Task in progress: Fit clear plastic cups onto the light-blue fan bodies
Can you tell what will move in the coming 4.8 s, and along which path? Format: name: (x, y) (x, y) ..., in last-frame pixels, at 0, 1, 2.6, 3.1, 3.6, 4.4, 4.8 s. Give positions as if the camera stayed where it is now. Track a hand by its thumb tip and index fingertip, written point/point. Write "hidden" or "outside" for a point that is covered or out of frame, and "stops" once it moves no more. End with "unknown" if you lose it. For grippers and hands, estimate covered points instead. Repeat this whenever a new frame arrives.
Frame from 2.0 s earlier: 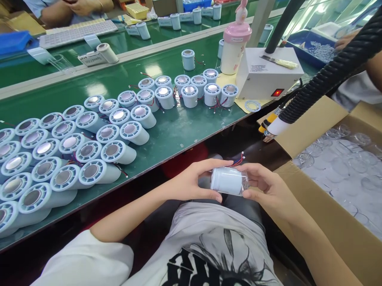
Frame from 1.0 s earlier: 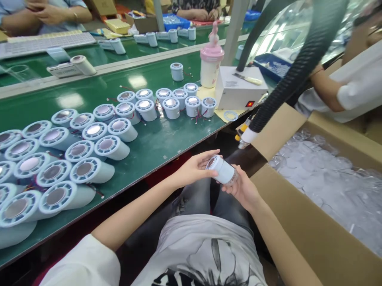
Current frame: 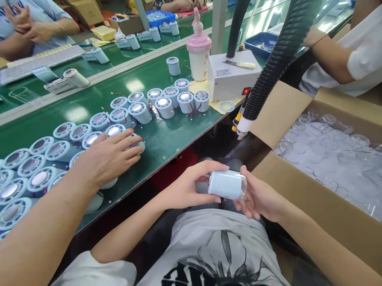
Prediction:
light-blue fan body: (226, 185) (234, 144) hidden (145, 65) stops
clear plastic cup: (233, 186) (242, 145) hidden (146, 67) stops
light-blue fan body: (186, 102) (186, 102) (186, 102) (178, 104) (170, 125) (196, 188) (204, 178)
clear plastic cup: hidden hidden hidden hidden hidden (215, 168) (214, 180)
left hand: (222, 206)/(229, 170) (234, 146)/(233, 135) unknown
right hand: (238, 164)/(230, 199) (233, 159)/(243, 146) (311, 133)/(313, 133) unknown

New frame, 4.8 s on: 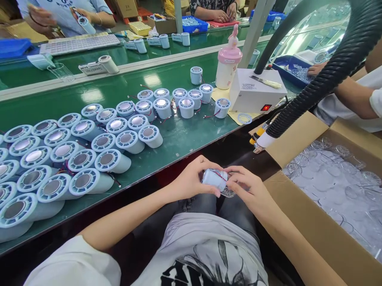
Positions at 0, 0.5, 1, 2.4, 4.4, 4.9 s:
light-blue fan body: (214, 180) (220, 181) (223, 188) (225, 195) hidden (184, 71)
clear plastic cup: (226, 185) (228, 183) (230, 190) (231, 196) hidden (185, 74)
left hand: (223, 195)/(223, 171) (221, 198)/(225, 168) (220, 208)/(229, 172) (215, 214)/(230, 178) unknown
right hand: (228, 183)/(227, 192) (236, 187)/(232, 182) (232, 203)/(232, 184) (238, 177)/(231, 192) (350, 160)/(338, 171) unknown

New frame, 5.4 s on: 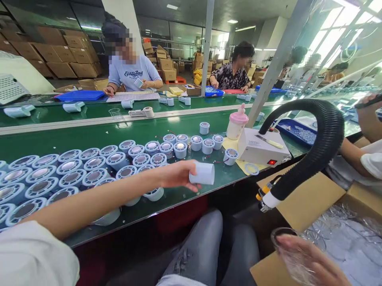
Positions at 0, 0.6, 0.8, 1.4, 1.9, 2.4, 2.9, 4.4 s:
light-blue fan body: (202, 173) (213, 235) (215, 241) (224, 243) (225, 250) (226, 253) (246, 219) (236, 256)
clear plastic cup: (294, 256) (228, 247) (228, 248) (231, 248) (233, 254) (233, 256) (251, 226) (242, 261)
left hand: (202, 174)/(206, 174) (223, 250)/(224, 227) (221, 272)/(226, 230) (224, 268)/(229, 223) (221, 284)/(234, 229) outside/(234, 232) (248, 227)/(250, 200) (235, 283)/(241, 233)
right hand: (302, 262)/(285, 240) (225, 251)/(226, 256) (231, 237)/(235, 259) (236, 268)/(233, 241) (239, 269)/(236, 239) (241, 248)/(237, 242) (259, 218)/(246, 221) (250, 282)/(248, 259)

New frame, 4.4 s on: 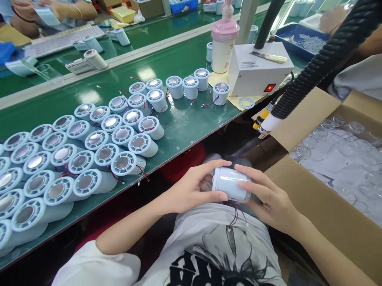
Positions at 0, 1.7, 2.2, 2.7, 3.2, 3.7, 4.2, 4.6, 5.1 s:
light-blue fan body: (229, 184) (141, 59) stops
clear plastic cup: (236, 186) (144, 63) stops
light-blue fan body: (128, 164) (128, 164) (129, 176) (188, 187) (210, 190) (215, 181) (219, 177) (222, 182) (223, 182)
clear plastic cup: hidden hidden hidden (216, 183) (230, 183) (228, 182) (227, 179) (230, 183) (230, 183)
left hand: (231, 203)/(233, 165) (138, 155)/(150, 138) (115, 176)/(137, 179) (191, 165)/(196, 184) (220, 188)/(221, 182) (223, 202)/(222, 170) (222, 197)/(222, 161) (220, 207)/(227, 162) (220, 207)/(228, 164)

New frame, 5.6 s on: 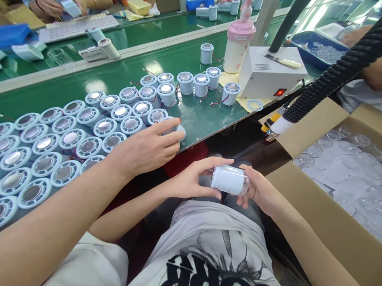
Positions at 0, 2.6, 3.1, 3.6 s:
light-blue fan body: (228, 180) (153, 47) stops
clear plastic cup: (235, 181) (154, 50) stops
left hand: (224, 203)/(235, 162) (158, 134)/(158, 127) (144, 159)/(149, 140) (173, 134)/(178, 131)

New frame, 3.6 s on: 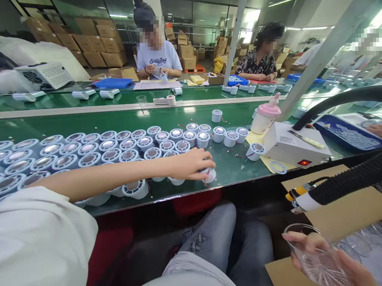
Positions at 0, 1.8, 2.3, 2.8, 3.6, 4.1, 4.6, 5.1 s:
light-blue fan body: (208, 174) (231, 233) (237, 257) (248, 258) (251, 252) (268, 230) (284, 205) (269, 227)
clear plastic cup: (313, 256) (266, 254) (257, 265) (261, 269) (261, 259) (277, 236) (290, 212) (277, 234)
left hand: (209, 175)/(213, 173) (208, 193)/(212, 193) (250, 259)/(250, 254) outside/(259, 245) outside/(264, 235) (270, 248)/(271, 214) (289, 212)/(285, 197) (267, 248)/(273, 215)
right hand: (329, 244)/(308, 258) (266, 262)/(251, 238) (253, 269)/(254, 279) (268, 258)/outside outside/(264, 242) (279, 254)/(282, 229) (289, 221)/(287, 204) (273, 250)/(281, 205)

